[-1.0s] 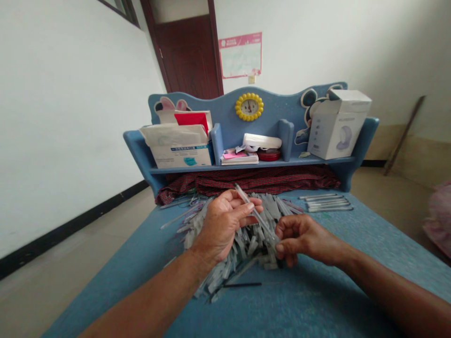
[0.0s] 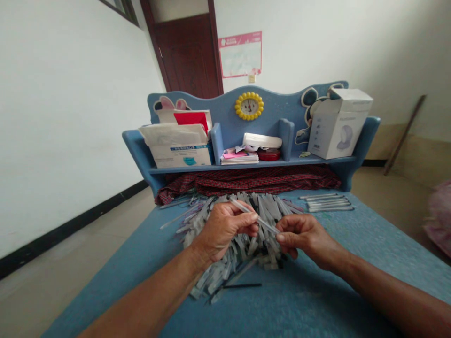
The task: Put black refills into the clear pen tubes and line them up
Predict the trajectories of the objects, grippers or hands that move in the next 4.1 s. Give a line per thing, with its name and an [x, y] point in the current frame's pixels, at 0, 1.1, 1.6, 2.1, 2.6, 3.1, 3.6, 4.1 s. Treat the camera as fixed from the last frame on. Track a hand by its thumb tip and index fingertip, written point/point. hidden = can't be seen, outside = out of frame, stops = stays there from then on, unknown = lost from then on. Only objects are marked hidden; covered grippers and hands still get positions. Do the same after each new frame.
clear pen tube: [255, 217] [253, 220] [268, 221] [316, 188] [333, 203] [337, 214] stops
left hand: [261, 216]/[257, 217] [264, 218]/[259, 219] [275, 226]/[271, 229] [276, 233]/[274, 240] [279, 248]/[279, 257] [273, 240]/[273, 248] [271, 236]/[271, 245] [271, 234]/[271, 244]
right hand: [274, 237]/[278, 241] [272, 242]/[279, 247] [273, 241]/[278, 244] [307, 199]/[310, 203] [338, 196]/[332, 188] [325, 205]/[327, 211] [301, 212]/[303, 218] [282, 220]/[287, 224]

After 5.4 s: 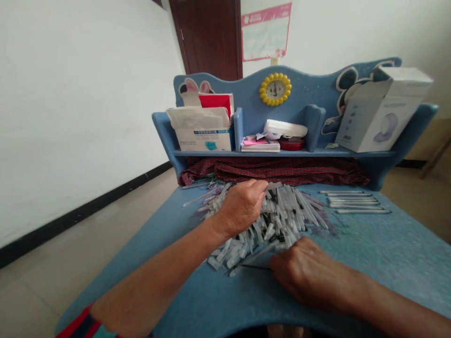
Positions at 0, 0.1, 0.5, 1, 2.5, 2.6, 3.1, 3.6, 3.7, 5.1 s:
clear pen tube: [258, 192] [257, 192] [257, 192] [259, 196] [270, 190] [269, 189] [269, 207] [276, 217] stops
black pen refill: [266, 269] [267, 264] [307, 198] [304, 199] [284, 174] hidden hidden hidden hidden hidden
small black pen tip: hidden hidden hidden hidden [303, 245] [299, 243] [300, 238] [314, 205] [314, 204] [301, 214]
left hand: [264, 194]/[268, 193] [264, 196]/[268, 195] [260, 196]/[266, 195] [263, 199]/[268, 198] [282, 194]/[283, 194] [281, 190]/[282, 189] [289, 210]/[289, 211] [291, 225]/[294, 226] [291, 227]/[294, 227] [285, 227]/[287, 236]
right hand: [280, 272]/[283, 280] [284, 266]/[286, 277] [324, 205]/[325, 213] [330, 205]/[330, 214] [303, 225]/[303, 226] [300, 238]/[305, 242] [309, 242]/[305, 247] [313, 204]/[313, 205] [314, 203]/[313, 204] [303, 216]/[301, 216]

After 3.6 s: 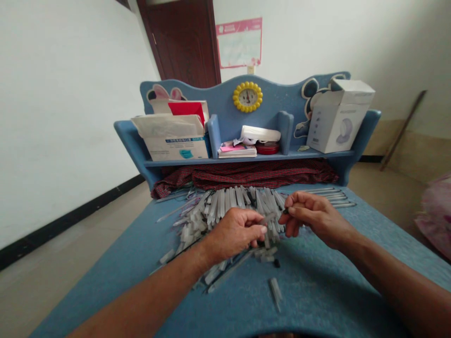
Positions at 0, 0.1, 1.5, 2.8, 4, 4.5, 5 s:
clear pen tube: [254, 225] [254, 225] [253, 229] [256, 225] [256, 223] [252, 217] [243, 205]
small black pen tip: [286, 210] [286, 210] [275, 220] [277, 218] [275, 217] [272, 211] hidden
left hand: [268, 232]/[271, 232] [268, 234]/[272, 234] [262, 235]/[265, 243] [262, 230]/[265, 233] [265, 227]/[265, 229] [259, 219]/[258, 221] [259, 208]/[255, 209]
right hand: [286, 209]/[287, 209] [287, 208]/[287, 208] [277, 222]/[277, 222] [278, 216]/[281, 231] [276, 218]/[283, 237] [277, 232]/[287, 245] [285, 287]/[285, 295]

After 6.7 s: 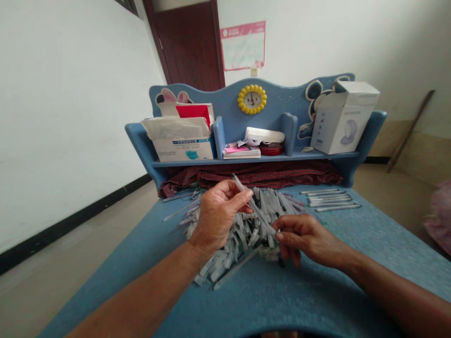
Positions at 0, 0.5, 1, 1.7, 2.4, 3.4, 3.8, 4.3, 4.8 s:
clear pen tube: [254, 204] [258, 203] [257, 205] [256, 208] [299, 223] [330, 209] [328, 207] [339, 206] [339, 206]
clear pen cap: [277, 235] [280, 224] [280, 225] [280, 227] [286, 262] hidden hidden hidden hidden
left hand: [254, 191]/[250, 193] [261, 202]/[256, 204] [263, 206]/[258, 207] [265, 208]/[259, 210] [276, 215]/[262, 227] [271, 220]/[264, 232] [270, 227]/[263, 236] [271, 231]/[264, 242] [248, 260]/[246, 264]
right hand: [273, 235]/[272, 241] [277, 225]/[278, 230] [276, 225]/[276, 231] [276, 227]/[278, 233] [283, 236]/[268, 232] [338, 205]/[331, 207] [338, 204]/[331, 206] [307, 212]/[311, 217] [295, 249]/[295, 254]

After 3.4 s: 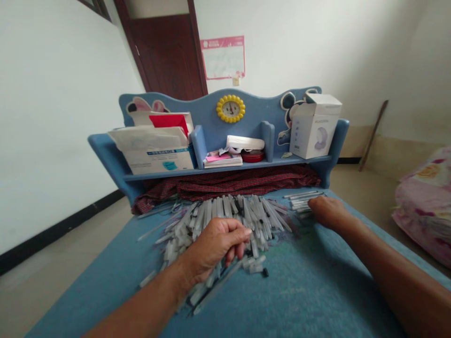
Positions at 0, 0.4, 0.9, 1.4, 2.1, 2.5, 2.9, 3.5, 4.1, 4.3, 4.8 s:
clear pen tube: [219, 285] [219, 285] [219, 285] hidden hidden [222, 249] [220, 238] [225, 229] [225, 226] [226, 225] [230, 223]
black pen refill: hidden hidden hidden hidden hidden hidden hidden hidden [252, 213] [264, 199] [272, 198]
left hand: [252, 231]/[246, 246] [252, 239]/[246, 250] [254, 244]/[246, 256] [231, 279]/[230, 282] [223, 278]/[221, 287] [223, 254]/[218, 263] [225, 241]/[224, 245] [231, 227]/[231, 231] stops
right hand: [318, 208]/[312, 211] [318, 207]/[313, 210] [290, 218]/[294, 223] [279, 259]/[279, 265] [274, 241]/[277, 248] [257, 236]/[252, 232] [256, 236]/[245, 231] [252, 239]/[242, 232] [262, 219]/[257, 219] [285, 193]/[284, 195] [297, 185]/[296, 189]

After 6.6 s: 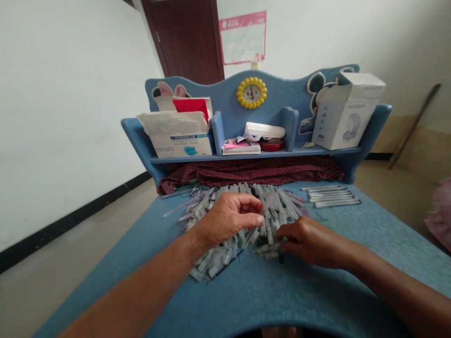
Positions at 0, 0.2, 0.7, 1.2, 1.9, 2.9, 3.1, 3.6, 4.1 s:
clear pen tube: [247, 212] [246, 213] [246, 213] [261, 227] [263, 237] stops
small black pen tip: [281, 258] [281, 258] [280, 258] [291, 219] [288, 228] [287, 230] [287, 230] [288, 233] [287, 229]
left hand: [266, 223]/[267, 214] [267, 225]/[265, 217] [266, 224]/[264, 217] [266, 238]/[267, 234] [266, 247]/[267, 245] [266, 249]/[268, 249] [266, 248]/[268, 249] [265, 249]/[267, 251] [266, 246]/[268, 247]
right hand: [284, 245]/[282, 249] [282, 247]/[280, 250] [290, 262]/[289, 268] [294, 224]/[289, 226] [292, 234]/[288, 238] [287, 230]/[288, 244] [288, 237]/[284, 238] [285, 233]/[301, 249] [283, 226]/[292, 236]

